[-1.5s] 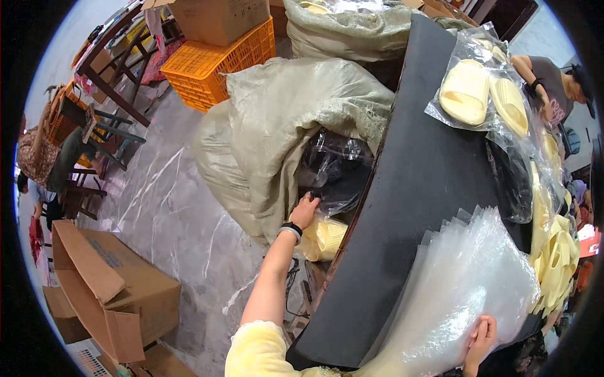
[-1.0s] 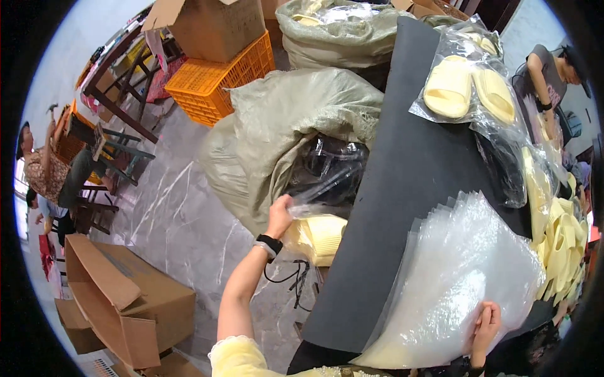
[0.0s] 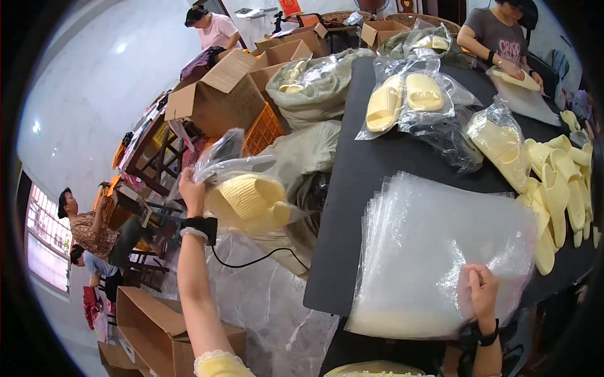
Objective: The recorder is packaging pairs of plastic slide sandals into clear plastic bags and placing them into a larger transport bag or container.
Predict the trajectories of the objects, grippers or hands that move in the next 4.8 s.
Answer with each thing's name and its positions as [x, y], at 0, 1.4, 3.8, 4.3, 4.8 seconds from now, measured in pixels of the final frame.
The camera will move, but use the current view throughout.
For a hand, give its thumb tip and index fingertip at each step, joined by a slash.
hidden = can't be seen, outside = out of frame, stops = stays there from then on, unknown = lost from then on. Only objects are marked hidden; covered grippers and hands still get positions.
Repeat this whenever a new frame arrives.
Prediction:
bunch of bagged yellow and dark slides: [245, 196] [505, 117] hidden hidden [508, 123]
bagged pair of white slides: hidden hidden [287, 312] [297, 315] [219, 329]
left hand: [199, 176]/[196, 173] [459, 68]/[455, 72] [310, 313]/[311, 313] [301, 327]/[294, 328] [216, 336]/[216, 338]

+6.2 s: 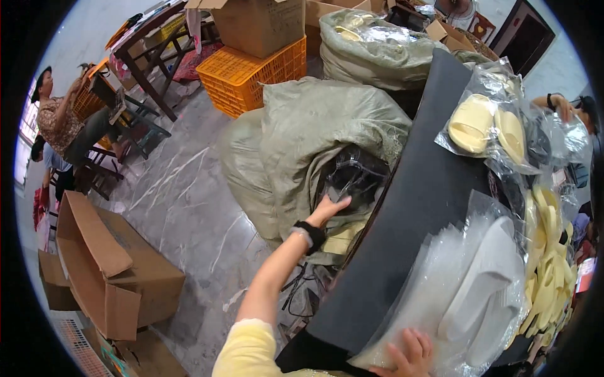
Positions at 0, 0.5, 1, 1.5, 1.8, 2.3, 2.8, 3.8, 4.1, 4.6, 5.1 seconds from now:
bunch of bagged black and pale grey slides: [354, 177] [349, 179] [343, 182] [314, 200] [308, 196] outside hidden [544, 197] stops
left hand: [344, 197]/[332, 191] [332, 160]/[327, 167] [314, 149]/[317, 150] [297, 172]/[296, 180] [261, 150]/[263, 156] outside unknown
right hand: [375, 363]/[390, 343] [379, 370]/[383, 356] [379, 370]/[380, 357] [375, 362]/[383, 344] [373, 358]/[383, 340] [368, 357]/[382, 337] [367, 361]/[385, 337] [365, 358]/[376, 335] [371, 364]/[385, 343] outside/[379, 364] [392, 368]/[385, 362]

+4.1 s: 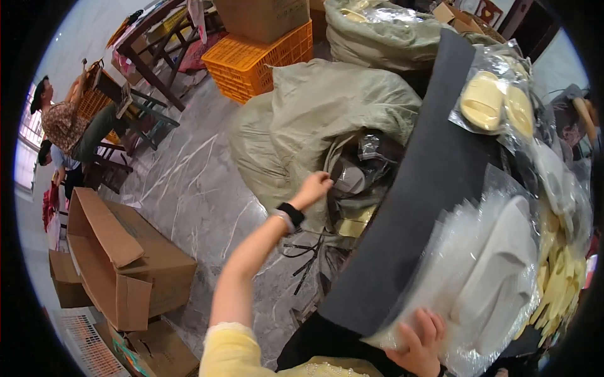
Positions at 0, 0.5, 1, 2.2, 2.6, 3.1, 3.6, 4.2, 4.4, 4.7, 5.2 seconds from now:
bunch of bagged ribbed grey and black slides: [359, 172] [354, 169] [356, 175] [358, 190] [331, 151] [309, 87] outside [548, 152] [556, 155] stops
left hand: [332, 181]/[328, 175] [335, 173]/[342, 150] [332, 177]/[331, 170] [322, 186]/[328, 183] [285, 148]/[291, 132] [282, 125]/[266, 107] [258, 22]/outside [577, 192]/[561, 175] [571, 221]/[558, 206] [372, 177]/[362, 169] [322, 217]/[320, 214]
right hand: [387, 346]/[402, 324] [388, 363]/[395, 347] [408, 351]/[402, 345] [389, 356]/[400, 336] [386, 349]/[403, 326] [386, 347]/[404, 324] [383, 337]/[398, 310] [372, 327]/[391, 303] [376, 331]/[396, 307] [384, 329]/[402, 307] [390, 346]/[406, 322]

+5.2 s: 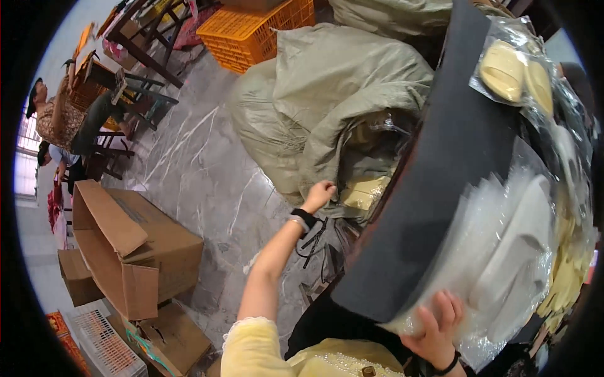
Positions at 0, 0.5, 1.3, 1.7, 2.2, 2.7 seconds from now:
large grey-green woven sack: [321, 108] [339, 118] [319, 122] [345, 126] [341, 119] [337, 105]
bagged pair of yellow slides: hidden hidden [315, 104] [315, 104] [315, 104] [327, 110]
left hand: [335, 187]/[332, 184] [357, 193]/[356, 185] [231, 114]/[229, 117] [272, 91]/[268, 94] [297, 130]/[295, 127] [365, 98]/[358, 98]
right hand: [402, 334]/[421, 310] [406, 358]/[421, 334] [401, 352]/[425, 325] [404, 356]/[427, 328] [403, 358]/[421, 334] [401, 357]/[416, 336]

